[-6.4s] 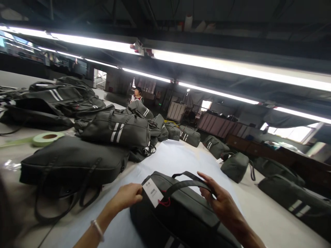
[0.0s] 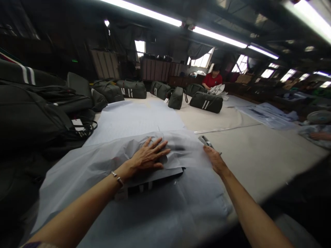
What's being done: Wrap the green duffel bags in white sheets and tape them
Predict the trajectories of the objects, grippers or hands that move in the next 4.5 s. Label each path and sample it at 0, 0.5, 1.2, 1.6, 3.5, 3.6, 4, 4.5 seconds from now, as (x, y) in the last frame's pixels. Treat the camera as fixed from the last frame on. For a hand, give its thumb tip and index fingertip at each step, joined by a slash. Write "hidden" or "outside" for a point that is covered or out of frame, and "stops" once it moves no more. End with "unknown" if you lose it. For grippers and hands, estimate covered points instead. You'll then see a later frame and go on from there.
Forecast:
white wrapping sheet: (140, 162) (135, 158) (138, 155) (138, 155) (152, 169) (149, 166) (142, 159) (132, 160)
left hand: (161, 167)/(169, 152) (161, 156)/(163, 147) (153, 240)/(159, 227) outside (163, 172)/(167, 166) unknown
right hand: (203, 148)/(201, 150) (178, 142)/(177, 135) (219, 240)/(216, 240) outside/(196, 245) (179, 144)/(180, 144) (170, 133)/(172, 133) (166, 130)/(168, 130) (165, 131)/(167, 130)

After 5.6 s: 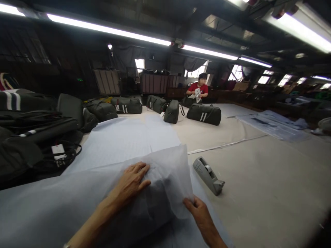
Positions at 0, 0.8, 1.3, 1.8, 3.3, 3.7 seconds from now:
white wrapping sheet: (129, 200) (137, 194) (126, 210) (109, 217) (69, 246) (85, 219)
left hand: (149, 179)/(150, 166) (148, 178)/(148, 162) (155, 182)/(150, 168) (157, 185)/(152, 167) unknown
right hand: (185, 199)/(185, 201) (218, 175)/(218, 179) unknown

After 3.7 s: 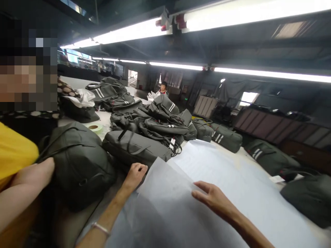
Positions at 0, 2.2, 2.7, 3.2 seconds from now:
white wrapping sheet: (173, 210) hidden hidden outside

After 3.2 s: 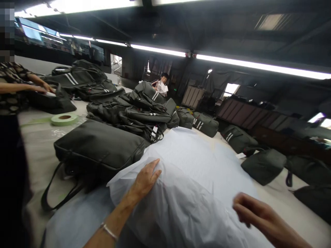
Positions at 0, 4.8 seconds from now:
left hand: (159, 170)/(159, 160) outside

